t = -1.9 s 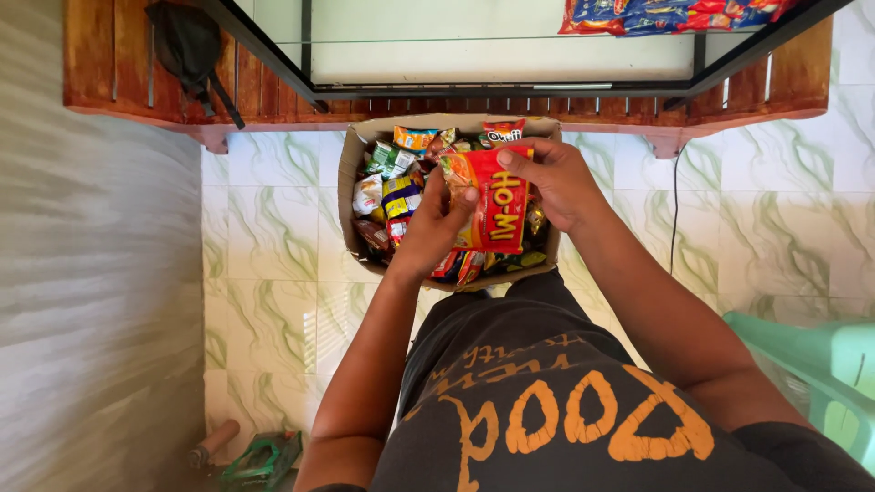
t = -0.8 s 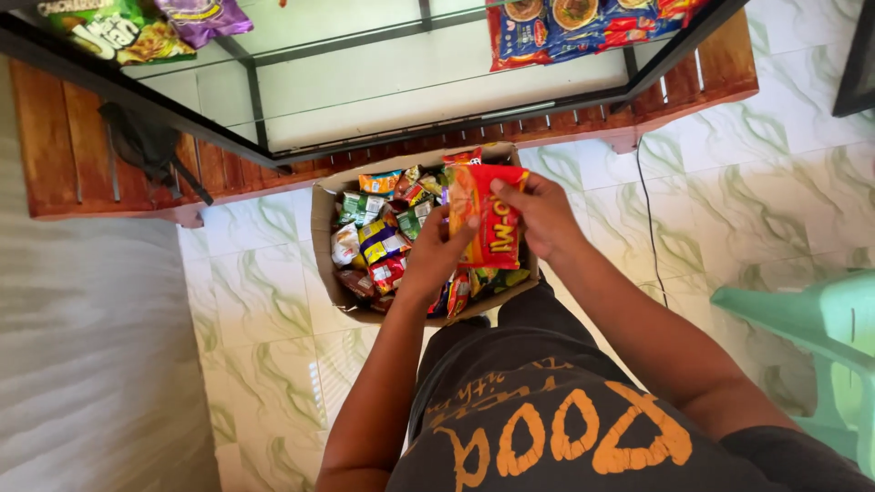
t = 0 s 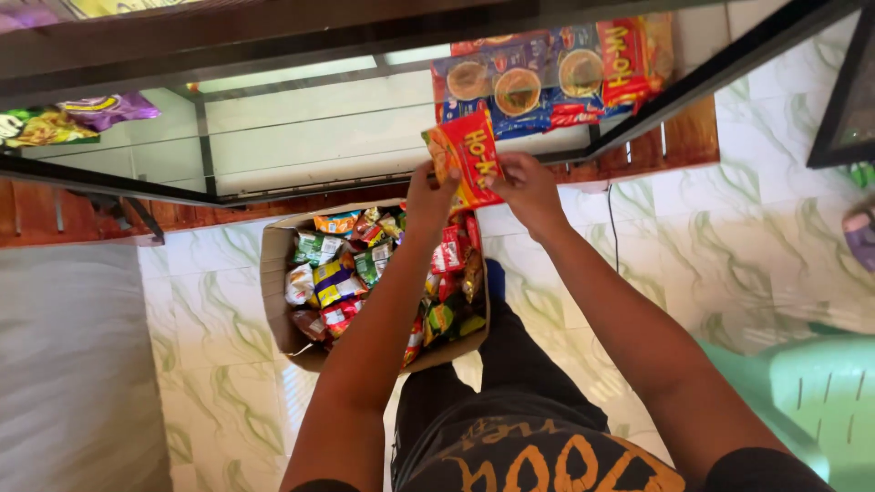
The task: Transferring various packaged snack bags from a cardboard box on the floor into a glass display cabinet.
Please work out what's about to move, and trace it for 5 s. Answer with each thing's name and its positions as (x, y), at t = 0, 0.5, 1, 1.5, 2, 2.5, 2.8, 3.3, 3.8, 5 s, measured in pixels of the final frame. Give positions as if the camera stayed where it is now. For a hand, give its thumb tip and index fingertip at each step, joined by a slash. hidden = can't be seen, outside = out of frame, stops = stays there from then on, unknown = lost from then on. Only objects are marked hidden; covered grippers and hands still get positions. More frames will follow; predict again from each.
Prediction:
red Ho-Mi noodle packet: (465, 160) (458, 96) (453, 96) (467, 84) stops
red chicken noodle packet with bowl picture: (446, 250) (446, 250) (446, 250) (446, 250) (446, 250) (428, 234) (411, 252) (377, 271) (395, 302) (396, 279)
left hand: (456, 170)/(442, 163) (440, 92)/(428, 92) (439, 84)/(426, 80) (439, 88)/(418, 78) (388, 203)/(380, 194) (385, 260)/(379, 248) (410, 260)/(382, 237) (369, 277)/(370, 261) (384, 291)/(378, 276) (416, 309)/(400, 282)
right hand: (487, 180)/(494, 160) (472, 108)/(483, 74) (505, 114)/(495, 85) (491, 122)/(494, 82) (428, 212)/(425, 184) (427, 230)/(441, 202) (403, 236)/(417, 231) (377, 257)/(378, 239) (404, 281)/(397, 274) (418, 274)/(416, 253)

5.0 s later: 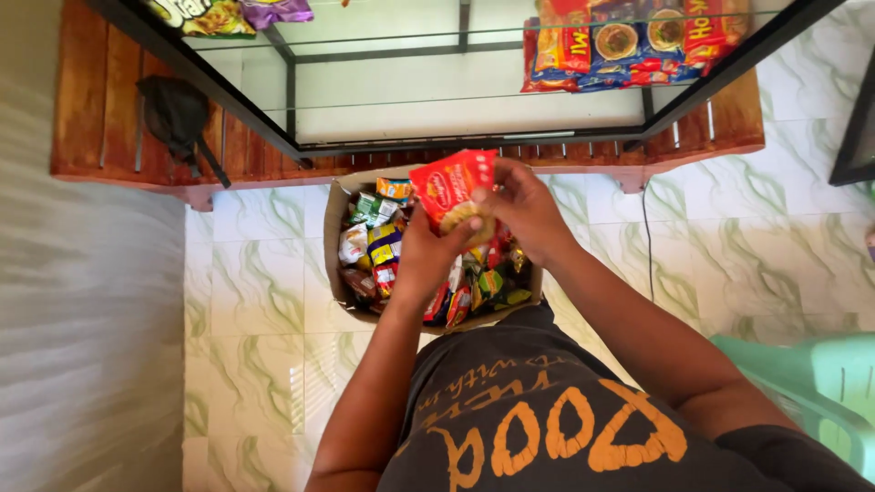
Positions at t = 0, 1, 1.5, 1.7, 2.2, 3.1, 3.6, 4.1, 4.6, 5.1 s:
red chicken noodle packet with bowl picture: (457, 198) (530, 157) (561, 81) (566, 61) (550, 78) (617, 41) stops
purple and yellow Cheese Ring bag: (384, 245) (384, 245) (384, 245) (384, 245) (384, 245) (384, 245) (384, 245) (384, 245) (363, 221) (373, 222)
left hand: (479, 220)/(463, 199) (527, 181)/(509, 149) (558, 86)/(543, 59) (557, 65)/(542, 41) (542, 53)/(526, 34) (526, 54)/(514, 30) (440, 204)/(427, 194) (365, 246)/(347, 238) (350, 222)/(347, 223) (341, 221)/(343, 217)
right hand: (484, 187)/(482, 171) (551, 159)/(560, 132) (582, 79)/(593, 69) (585, 47)/(595, 42) (580, 41)/(604, 20) (571, 61)/(588, 26) (461, 211)/(452, 178) (379, 243)/(363, 225) (373, 237)/(358, 210) (367, 217)/(369, 208)

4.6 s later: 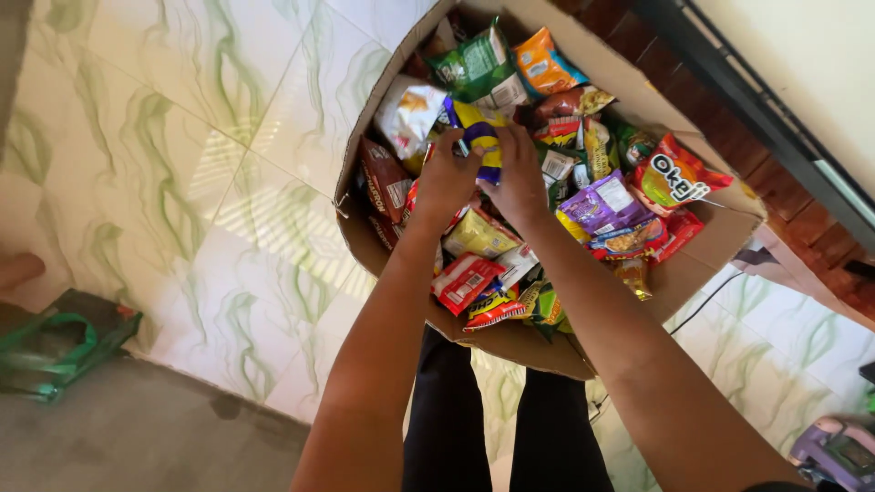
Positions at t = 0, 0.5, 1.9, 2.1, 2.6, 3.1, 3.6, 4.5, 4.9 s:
purple and yellow Cheese Ring bag: (476, 139) (561, 225) outside outside outside outside outside outside outside
left hand: (481, 154)/(460, 137) (547, 226)/(524, 186) outside outside outside outside outside outside outside
right hand: (480, 182)/(496, 129) (595, 246)/(581, 201) outside outside outside outside outside outside outside

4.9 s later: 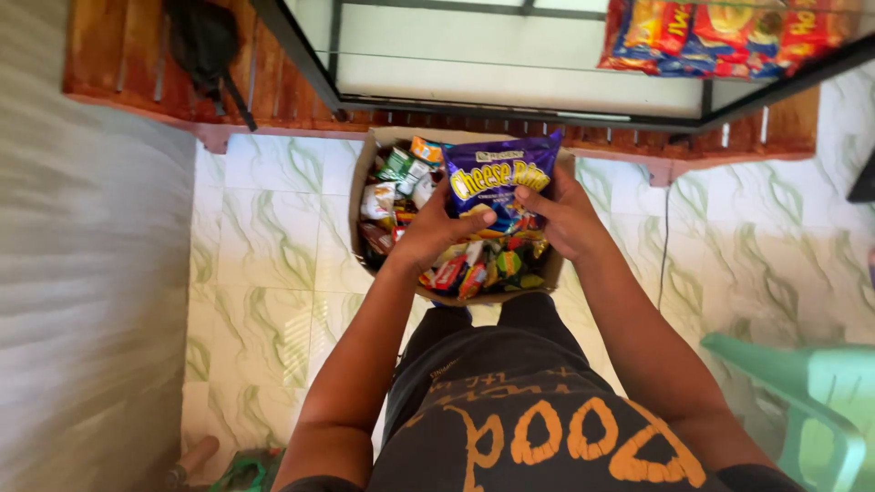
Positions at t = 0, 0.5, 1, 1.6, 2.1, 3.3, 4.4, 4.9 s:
purple and yellow Cheese Ring bag: (499, 186) (498, 187) (493, 192) (484, 195) (486, 135) outside outside hidden
left hand: (494, 218)/(477, 175) (493, 211)/(470, 167) (490, 217)/(465, 172) (482, 217)/(458, 178) (475, 162)/(452, 125) outside outside (399, 172)/(393, 168)
right hand: (523, 192)/(525, 161) (519, 192)/(521, 148) (514, 191)/(511, 162) (501, 191)/(495, 159) (501, 157)/(499, 109) outside outside (496, 156)/(502, 129)

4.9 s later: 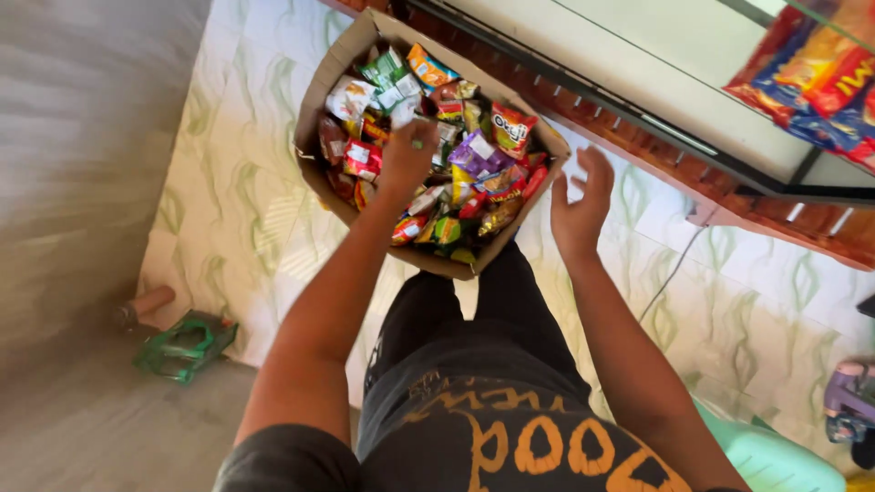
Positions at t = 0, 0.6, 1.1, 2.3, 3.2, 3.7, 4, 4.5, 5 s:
purple Pillows snack bag: (479, 154) (453, 139) (433, 134) (482, 205) (507, 217) (547, 146) outside outside outside
left hand: (436, 137)/(430, 127) (422, 176)/(422, 167) (417, 141)/(400, 127) (462, 183)/(465, 168) (480, 162)/(498, 169) (513, 167)/(507, 131) (559, 10)/outside outside outside
right hand: (560, 173)/(582, 148) (471, 155)/(472, 127) (438, 140)/(444, 129) (522, 190)/(544, 133) (554, 214)/(564, 188) (561, 179)/(595, 134) (605, 42)/(650, 14) outside outside

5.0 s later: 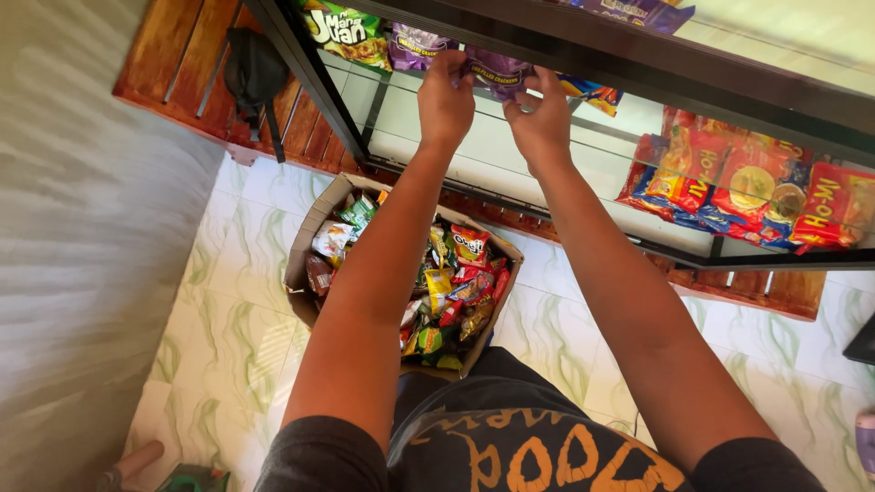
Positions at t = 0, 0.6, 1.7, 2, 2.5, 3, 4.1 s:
purple Pillows snack bag: (498, 68) (493, 62) hidden hidden hidden (456, 52) (456, 52)
red-orange Okeji snack bag: (469, 245) (469, 245) (470, 246) (442, 261) (458, 247) (455, 242) (526, 222)
left hand: (469, 76)/(461, 56) (454, 74)/(446, 50) (424, 271)/(419, 262) (430, 257)/(409, 238) (454, 227)/(445, 216) (461, 222)/(452, 215) (535, 199)/(536, 178)
right hand: (505, 104)/(531, 59) (505, 104)/(533, 59) (460, 249)/(473, 238) (442, 256)/(460, 239) (462, 235)/(467, 224) (475, 223)/(471, 219) (567, 205)/(567, 191)

